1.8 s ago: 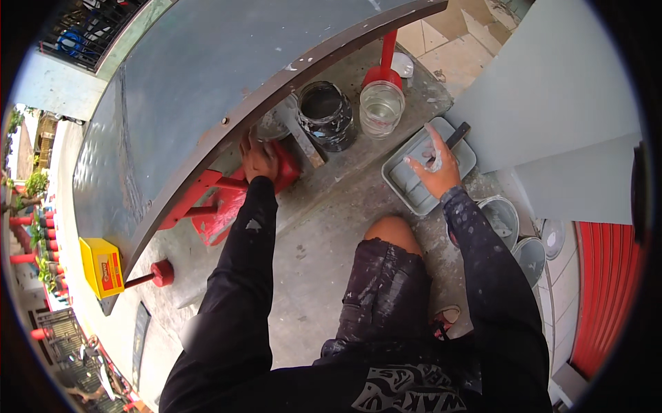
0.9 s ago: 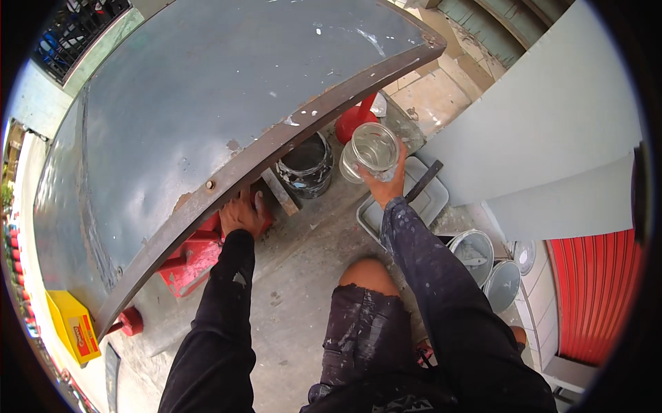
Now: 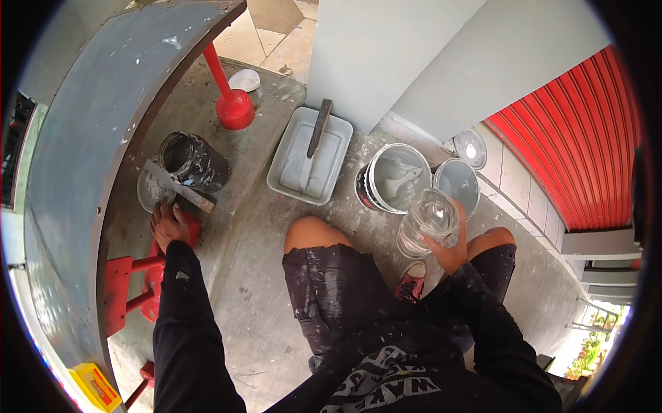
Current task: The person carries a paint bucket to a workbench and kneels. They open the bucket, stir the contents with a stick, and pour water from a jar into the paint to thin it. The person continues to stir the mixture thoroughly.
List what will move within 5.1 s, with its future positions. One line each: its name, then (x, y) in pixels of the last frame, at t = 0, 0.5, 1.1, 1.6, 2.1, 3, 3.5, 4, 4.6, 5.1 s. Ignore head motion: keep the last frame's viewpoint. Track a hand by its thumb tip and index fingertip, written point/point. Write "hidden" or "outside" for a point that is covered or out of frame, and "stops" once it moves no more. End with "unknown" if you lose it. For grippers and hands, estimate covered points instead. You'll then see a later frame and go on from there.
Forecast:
clear plastic water jar: (427, 223) (426, 226) (425, 214) (281, 143) (231, 129) stops
paint-coated stirring brush: (401, 180) (401, 180) (401, 180) (401, 180) (401, 180) (397, 186) (400, 177) (391, 183) (390, 173) (403, 176)
right hand: (419, 236)/(445, 197) (418, 229)/(437, 199) (421, 227)/(442, 190) (276, 165)/(298, 114) (225, 147)/(249, 105) (400, 190)/(399, 186) (402, 182)/(406, 176) (385, 187)/(390, 179) (384, 175)/(387, 167) (404, 181)/(407, 174)

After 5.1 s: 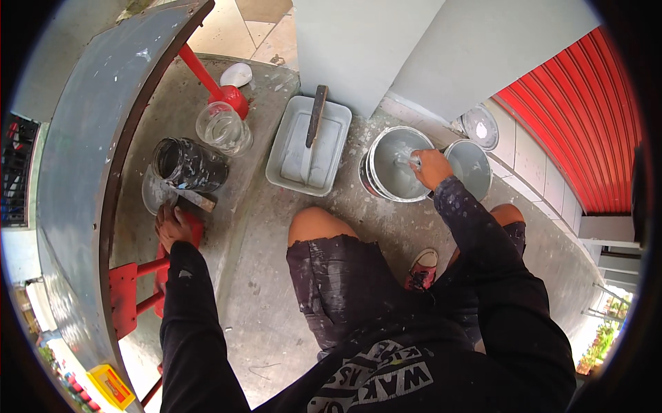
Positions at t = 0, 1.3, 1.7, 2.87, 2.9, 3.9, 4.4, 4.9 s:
paint-coated stirring brush: (409, 161) (401, 150) (392, 166) (409, 167) (408, 167) (407, 175) (397, 162) (395, 155)
right hand: (411, 166)/(414, 158) (396, 153)/(399, 145) (388, 167)/(390, 159) (403, 168)/(404, 161) (407, 168)/(408, 161) (405, 177)/(408, 169) (393, 164)/(392, 156) (396, 159)/(396, 150)

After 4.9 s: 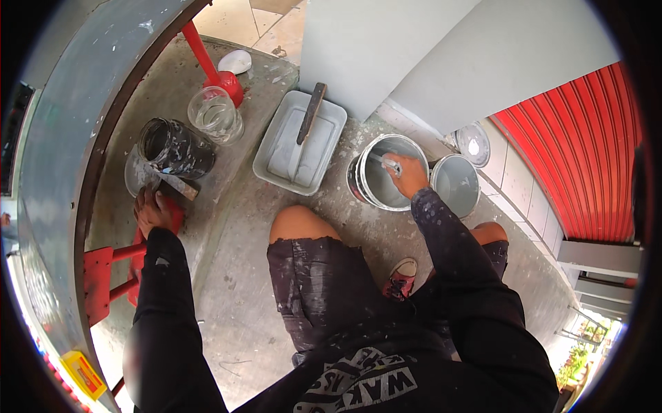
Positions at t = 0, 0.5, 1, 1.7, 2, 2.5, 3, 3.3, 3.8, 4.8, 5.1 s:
paint-coated stirring brush: (386, 162) (391, 182) (388, 164) (386, 184) (384, 170) (381, 174) (381, 178) (383, 160) (380, 159) (390, 163) (387, 183)
right hand: (386, 166)/(386, 157) (388, 185)/(388, 177) (397, 169)/(398, 161) (386, 187)/(385, 180) (389, 172)/(390, 163) (383, 177)/(383, 169) (376, 180)/(379, 173) (379, 159)/(384, 152) (384, 159)/(386, 151) (396, 168)/(398, 159) (389, 185)/(392, 175)

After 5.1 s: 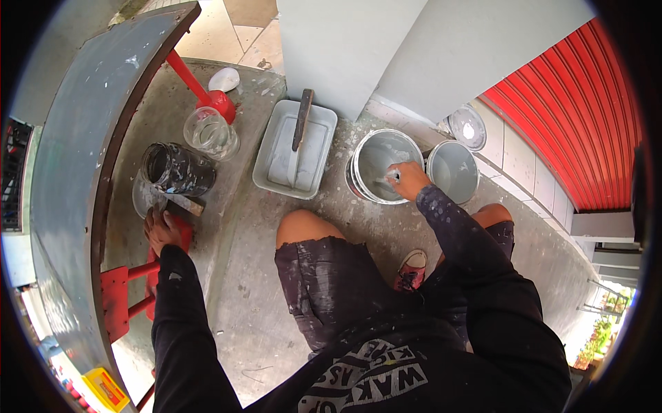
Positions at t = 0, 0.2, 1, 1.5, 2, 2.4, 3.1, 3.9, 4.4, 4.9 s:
paint-coated stirring brush: (389, 178) (391, 178) (410, 156) (383, 179) (383, 164) (378, 154) (380, 188) (374, 192) stops
black bucket of light grey paint: (452, 171) (452, 171) (452, 171) (452, 171) (452, 171) (452, 171) (452, 171) (449, 170) (470, 166) (455, 163)
right hand: (388, 179)/(389, 170) (391, 180)/(392, 172) (423, 159)/(422, 148) (380, 182)/(379, 174) (381, 166)/(381, 159) (381, 159)/(380, 150) (388, 183)/(388, 176) (459, 186)/(464, 182) (491, 157)/(492, 130) (475, 135)/(456, 116)

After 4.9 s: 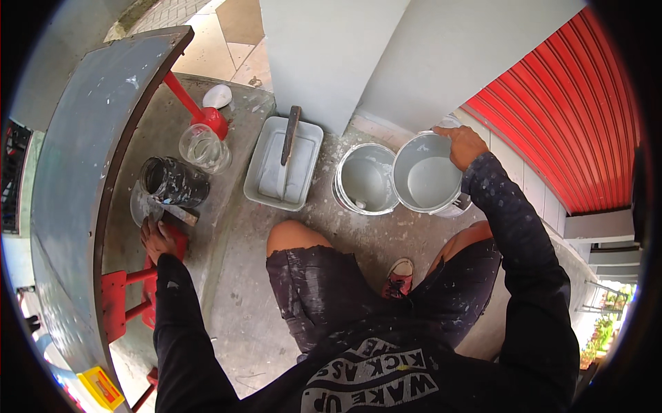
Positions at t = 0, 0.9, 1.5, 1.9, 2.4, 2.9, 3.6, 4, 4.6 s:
black bucket of light grey paint: (430, 173) (419, 169) (415, 168) (419, 167) (427, 168) (426, 169) (433, 179) (433, 188) (436, 192)
left hand: (159, 223)/(149, 215) (182, 220)/(170, 208) (262, 187)/(255, 178) (356, 154)/(357, 138) (376, 161)/(376, 160) (372, 175)/(372, 175) (371, 194)/(355, 182) (355, 219)/(344, 198) (355, 215)/(341, 192)
right hand: (455, 146)/(436, 128) (407, 138)/(414, 125) (400, 138)/(408, 125) (410, 141)/(416, 124) (415, 141)/(423, 126) (416, 142)/(423, 126) (446, 165)/(456, 156) (452, 178)/(455, 176) (461, 174)/(474, 169)

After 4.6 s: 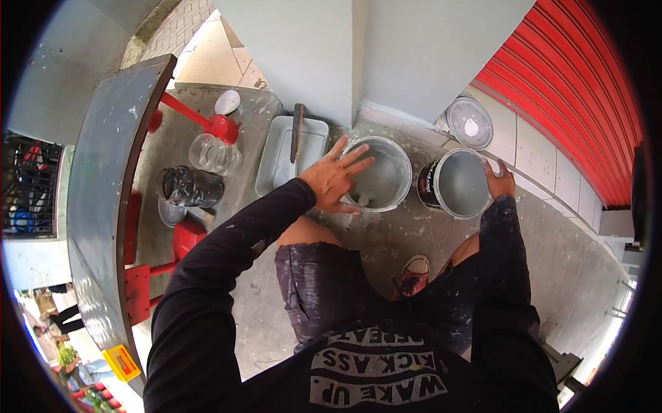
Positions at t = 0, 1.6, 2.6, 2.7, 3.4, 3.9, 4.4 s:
paint-coated stirring brush: (362, 199) (362, 199) (362, 199) (362, 199) (363, 198) (379, 175) (367, 185)
left hand: (357, 212)/(346, 188) (331, 183)/(325, 166) (221, 150)/(220, 144) (219, 152)/(218, 146) (203, 150)/(198, 148) (215, 149)/(207, 154) (253, 204)/(249, 208)
right hand: (485, 164)/(500, 158) (395, 221)/(397, 208) (395, 227)/(399, 216) (393, 228)/(397, 217) (376, 200)/(366, 189) (386, 178)/(381, 165) (373, 192)/(366, 185)

